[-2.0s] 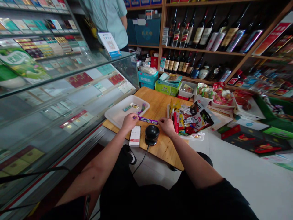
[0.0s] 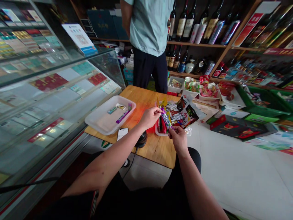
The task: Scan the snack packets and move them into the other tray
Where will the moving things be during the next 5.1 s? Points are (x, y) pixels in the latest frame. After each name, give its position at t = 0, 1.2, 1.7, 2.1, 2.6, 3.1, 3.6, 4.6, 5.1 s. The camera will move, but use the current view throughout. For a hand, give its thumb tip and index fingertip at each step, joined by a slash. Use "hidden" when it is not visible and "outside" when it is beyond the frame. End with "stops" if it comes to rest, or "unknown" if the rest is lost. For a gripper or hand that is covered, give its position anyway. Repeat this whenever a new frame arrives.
purple candy stick pack: (166, 119) (175, 116) stops
purple candy stick pack: (123, 116) (123, 116) (123, 116) (123, 116) (123, 116) (123, 116) (119, 117) (122, 113) (131, 118)
right hand: (169, 127)/(170, 128) (170, 136)/(171, 135) (163, 142)/(165, 140) (157, 145)/(159, 143) (146, 129)/(147, 128) (125, 109)/(125, 110) (125, 115)/(124, 113) (128, 114)/(128, 111) (138, 118)/(141, 119)

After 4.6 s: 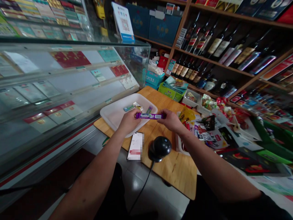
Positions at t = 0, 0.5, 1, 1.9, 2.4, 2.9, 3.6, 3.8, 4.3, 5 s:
purple candy stick pack: (150, 116) (161, 125) (160, 126) (158, 128) (160, 127) (168, 125) (188, 128) (202, 134) (200, 131) (200, 131)
left hand: (140, 119)/(143, 113) (154, 125)/(153, 119) (153, 122)/(152, 121) (149, 123)/(149, 123) (150, 122)/(151, 122) (160, 123)/(160, 121) (171, 129)/(171, 126) (170, 128)/(170, 127) (152, 115)/(152, 115) (138, 114)/(138, 112)
right hand: (158, 120)/(158, 117) (173, 128)/(175, 130) (173, 130)/(171, 132) (170, 133)/(169, 134) (173, 132)/(172, 133) (182, 131)/(183, 134) (200, 139)/(199, 140) (208, 140)/(206, 141) (202, 135)/(201, 133) (153, 108)/(153, 107)

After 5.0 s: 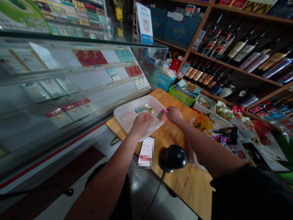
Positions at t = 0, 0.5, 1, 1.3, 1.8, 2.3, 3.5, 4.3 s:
green and purple gum pack: (161, 114) (159, 115) (160, 113) (167, 119) (179, 130) (182, 135) (181, 138) (179, 139)
left hand: (154, 118)/(153, 116) (152, 116)/(151, 115) (152, 113)/(152, 114) (162, 120)/(162, 120) (177, 130)/(175, 129) (180, 136)/(179, 135) (179, 139)/(179, 138) (177, 140)/(179, 138)
right hand: (167, 112)/(167, 112) (160, 113)/(163, 111) (164, 115)/(164, 112) (173, 122)/(173, 118) (190, 134)/(190, 129) (196, 138)/(193, 134) (192, 143)/(192, 139) (190, 144)/(190, 141)

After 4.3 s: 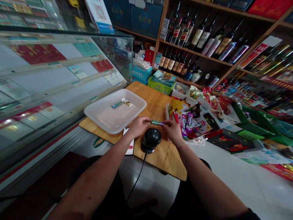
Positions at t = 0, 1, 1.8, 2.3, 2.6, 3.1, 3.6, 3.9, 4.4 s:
green and purple gum pack: (157, 123) (166, 129) (185, 138) (185, 138) (185, 138) hidden hidden hidden hidden
left hand: (150, 123)/(152, 122) (165, 130)/(168, 127) (198, 153)/(200, 149) (185, 179)/(187, 177) (174, 207)/(176, 204) outside outside (168, 218)/outside (122, 117)/(122, 121)
right hand: (163, 124)/(163, 122) (178, 135)/(178, 130) (205, 140)/(201, 134) (187, 157)/(185, 159) (175, 168)/(174, 171) (174, 170)/(174, 171) (173, 168)/(173, 170) (172, 169)/(173, 170) (183, 143)/(183, 143)

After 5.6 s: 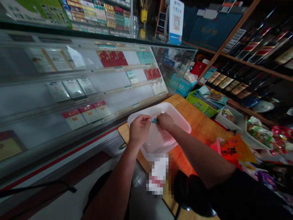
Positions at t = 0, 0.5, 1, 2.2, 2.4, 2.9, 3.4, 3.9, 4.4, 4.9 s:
teal gum pack: (154, 120) (168, 127) (193, 147) (195, 161) (197, 162) (219, 170) (274, 191) hidden hidden hidden
left hand: (151, 119)/(151, 119) (161, 130)/(163, 128) (190, 159)/(194, 155) (199, 171)/(203, 165) (201, 169)/(206, 162) (258, 188)/(259, 180) outside outside (187, 159)/(184, 151) (169, 161)/(172, 154)
right hand: (159, 121)/(159, 120) (175, 136)/(171, 132) (208, 162)/(208, 154) (221, 177)/(214, 170) (225, 178)/(218, 172) (262, 197)/(253, 190) outside outside outside/(281, 212) (280, 212)/(264, 202)

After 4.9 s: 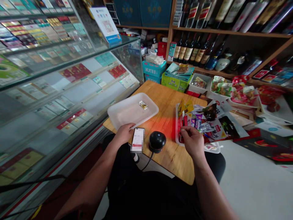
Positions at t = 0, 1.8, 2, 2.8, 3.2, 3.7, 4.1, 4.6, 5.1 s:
black and yellow snack packet: (143, 105) (141, 112) (142, 113) (157, 119) (161, 122) (160, 126) stops
right hand: (182, 129)/(181, 129) (139, 116)/(141, 113) (141, 113)/(142, 111) (164, 118)/(165, 119) (169, 119)/(168, 122) (169, 123)/(168, 124) (169, 123)/(168, 125) (169, 125)/(168, 127) (172, 127)/(170, 129)

